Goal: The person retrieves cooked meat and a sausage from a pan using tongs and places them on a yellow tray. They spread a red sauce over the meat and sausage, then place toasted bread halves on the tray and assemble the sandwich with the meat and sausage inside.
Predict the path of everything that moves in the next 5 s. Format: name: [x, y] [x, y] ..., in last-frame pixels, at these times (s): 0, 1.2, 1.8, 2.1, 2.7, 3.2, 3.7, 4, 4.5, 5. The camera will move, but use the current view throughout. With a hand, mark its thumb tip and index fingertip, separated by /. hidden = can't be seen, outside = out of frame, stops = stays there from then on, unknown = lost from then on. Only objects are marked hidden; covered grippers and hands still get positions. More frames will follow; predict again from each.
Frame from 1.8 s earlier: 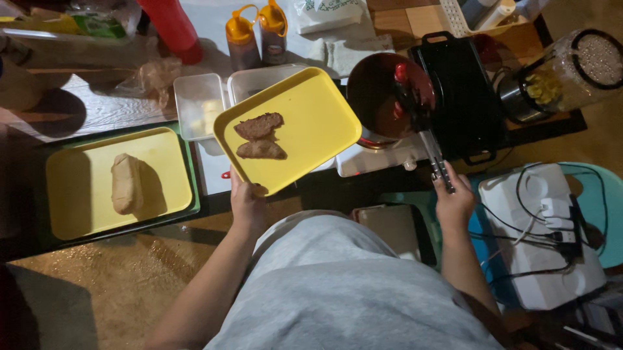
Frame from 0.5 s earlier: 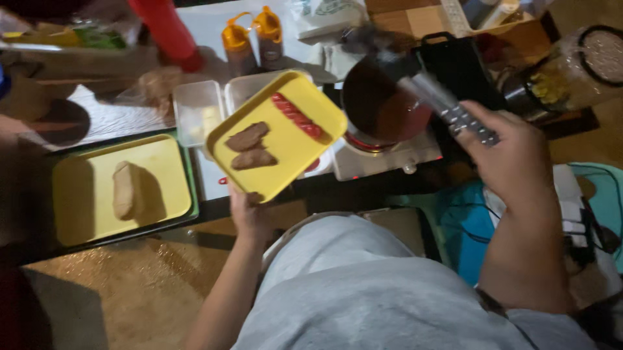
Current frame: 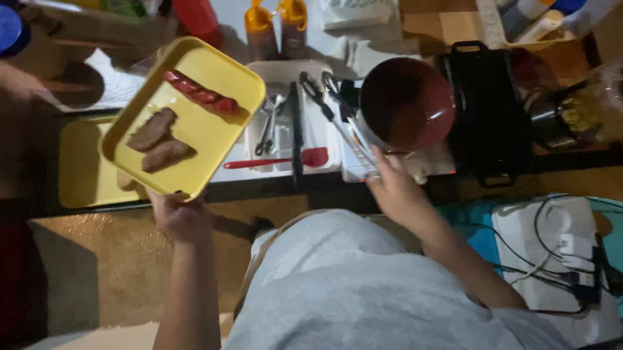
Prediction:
small yellow tray: [183, 119] [184, 106] [166, 110] [134, 100] [137, 119] [201, 128] [233, 119] [221, 125] [167, 152] [177, 153]
metal tongs with black tips: [343, 122] [307, 116] stops
red sausage: [201, 93] [191, 100] [174, 105] [140, 93] [143, 113] [205, 125] [234, 117] [222, 123] [166, 150] [177, 152]
hot dog bun: [127, 180] [127, 180] [127, 180] [127, 180] [127, 180] [127, 180] [136, 151] [136, 149] [74, 164] [69, 162]
left hand: [173, 186]/[158, 160] [156, 165]/[155, 135] [140, 174]/[139, 150] [108, 173]/[110, 147] [115, 184]/[105, 163] [163, 175]/[163, 169] [161, 162]/[118, 137] [161, 173]/[124, 135] [103, 178]/[95, 176] [93, 172]/[84, 166]
right hand: [372, 177]/[377, 142] [442, 167]/[429, 174] [420, 160]/[412, 166] [411, 172]/[425, 169] [382, 191]/[393, 180] [252, 125]/[250, 113] [273, 131]/[275, 117] [262, 143]/[264, 126] [204, 160]/[209, 144] [213, 163]/[220, 152]

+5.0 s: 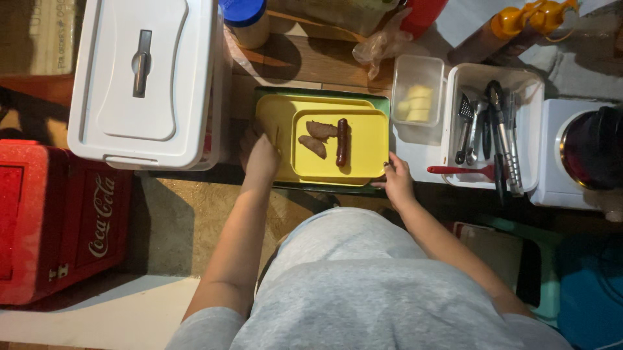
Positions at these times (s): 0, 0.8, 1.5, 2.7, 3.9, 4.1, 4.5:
hot dog bun: [265, 136] [370, 139] outside outside hidden hidden hidden
left hand: [277, 149]/[269, 140] [373, 167]/[355, 119] outside outside [248, 153]/[266, 113] [266, 154]/[268, 125] [236, 167]/[237, 145]
right hand: [385, 164]/[388, 153] [385, 152]/[377, 131] outside outside [323, 79]/[315, 42] outside outside

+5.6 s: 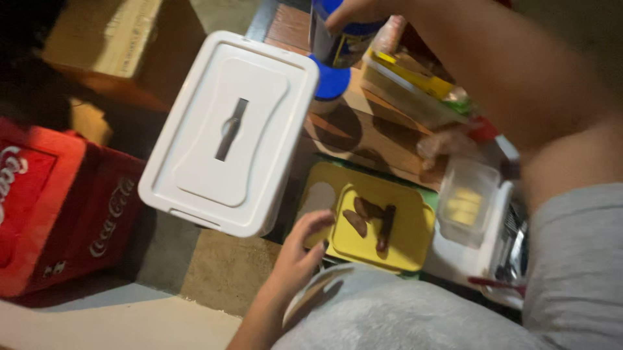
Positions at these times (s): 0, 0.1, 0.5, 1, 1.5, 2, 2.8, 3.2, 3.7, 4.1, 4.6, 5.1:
jar of dark sauce: [353, 55] [355, 58] [388, 143] [388, 145] [392, 151] [389, 149] [395, 146] [413, 145] [408, 144] [397, 145] [386, 146] [392, 135]
blue jar lid: [360, 23] [363, 24] [400, 119] [398, 127] [399, 135] [398, 132] [403, 129] [422, 131] [415, 128] [404, 129] [392, 133] [434, 132]
left hand: [324, 245]/[330, 215] [336, 228]/[336, 198] [402, 171]/[367, 123] [400, 158]/[378, 119] [398, 162]/[385, 122] [397, 159]/[382, 118] [399, 147]/[387, 117] [408, 149]/[395, 114] [407, 150]/[394, 112] [398, 143]/[387, 113] [396, 159]/[383, 120] [392, 163]/[364, 108]

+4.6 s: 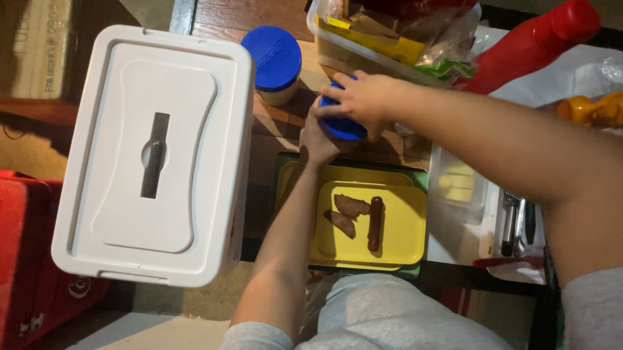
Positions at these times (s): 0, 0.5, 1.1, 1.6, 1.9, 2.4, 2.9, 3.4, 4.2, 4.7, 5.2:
jar of dark sauce: [341, 128] [345, 114] [354, 96] [354, 96] [354, 96] [354, 96] [354, 96] [354, 96] [359, 104] stops
blue jar lid: [346, 111] [388, 103] [409, 122] stops
red silicone spatula: [506, 261] [506, 261] [506, 261] [506, 261] [506, 261] [518, 248] [582, 328] [454, 137] [347, 79] [385, 104] [380, 89]
left hand: [354, 141]/[329, 101] [351, 145]/[305, 92] [337, 178]/[308, 134] [475, 254]/[492, 229] [519, 260]/[508, 239] [516, 274]/[498, 265] [489, 271]/[491, 265] [356, 165]/[342, 136] [371, 130]/[325, 76] stops
right hand: [373, 139]/[316, 114] [395, 129]/[375, 66] [434, 138]/[434, 126] [602, 273]/[610, 260] [569, 302]/[571, 292] [501, 257]/[489, 254] [575, 345]/[557, 338] [514, 179]/[509, 167] [381, 71]/[381, 68] [410, 95]/[405, 95] [404, 89]/[402, 86]

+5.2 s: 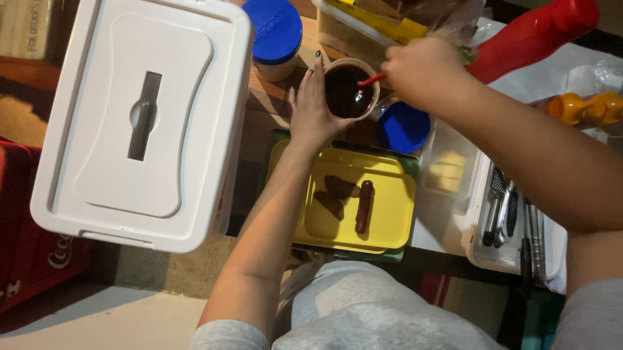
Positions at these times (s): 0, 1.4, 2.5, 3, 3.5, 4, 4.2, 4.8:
small yellow tray: [360, 206] [352, 191] [328, 162] [326, 145] [326, 142] [333, 148] [332, 148] [341, 153]
red sausage: [364, 207] [358, 192] [337, 163] [333, 145] [333, 143] [340, 151] [341, 150] [351, 160]
red silicone spatula: [375, 79] [399, 98] [399, 92] [405, 84] [412, 122] [415, 160] [419, 159] [426, 160]
left hand: [358, 121]/[315, 58] [299, 198]/[294, 193] [275, 182]/[280, 187] [270, 167]/[275, 173] [268, 163]/[275, 167] [274, 164]/[283, 152] [273, 165]/[281, 152] [278, 165]/[287, 155]
right hand: [399, 82]/[398, 79] [447, 104]/[436, 106] [431, 118]/[434, 108] [440, 113]/[442, 103] [463, 150]/[467, 136] [469, 190]/[476, 179] [471, 193]/[480, 188] [481, 197]/[489, 203]

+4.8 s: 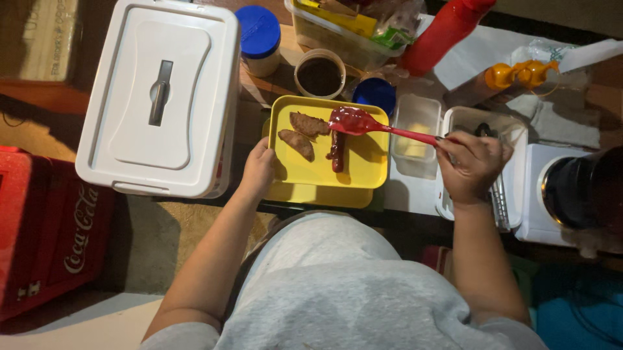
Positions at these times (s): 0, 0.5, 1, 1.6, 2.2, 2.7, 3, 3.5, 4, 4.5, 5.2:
small yellow tray: [329, 142] [331, 141] [334, 137] [336, 141] [321, 150] [303, 149] [301, 144] [298, 132] [302, 125] [306, 124] [318, 130]
red sausage: [338, 146] [350, 144] [377, 134] [373, 140] [355, 146] [333, 140] [331, 135] [329, 122] [334, 115] [340, 116] [356, 126]
red silicone spatula: [394, 130] [416, 143] [425, 173] [420, 160] [418, 102] [351, 74] [358, 81] [385, 84] [398, 86] [405, 83] [415, 92]
left hand: [275, 149]/[283, 141] [276, 149]/[283, 139] [277, 143]/[286, 135] [276, 143]/[285, 135] [266, 163]/[274, 152] [252, 172]/[261, 178] [253, 176]/[259, 177] [250, 158]/[258, 162] [252, 149]/[257, 139] [255, 144]/[260, 136] [264, 144]/[271, 134]
right hand: [436, 147]/[441, 148] [465, 162]/[470, 164] [476, 183]/[483, 186] [470, 170]/[479, 171] [460, 120]/[462, 106] [378, 76]/[380, 69] [392, 88]/[389, 83] [426, 89]/[424, 81] [437, 91]/[439, 81] [447, 89]/[447, 78] [460, 95]/[466, 90]

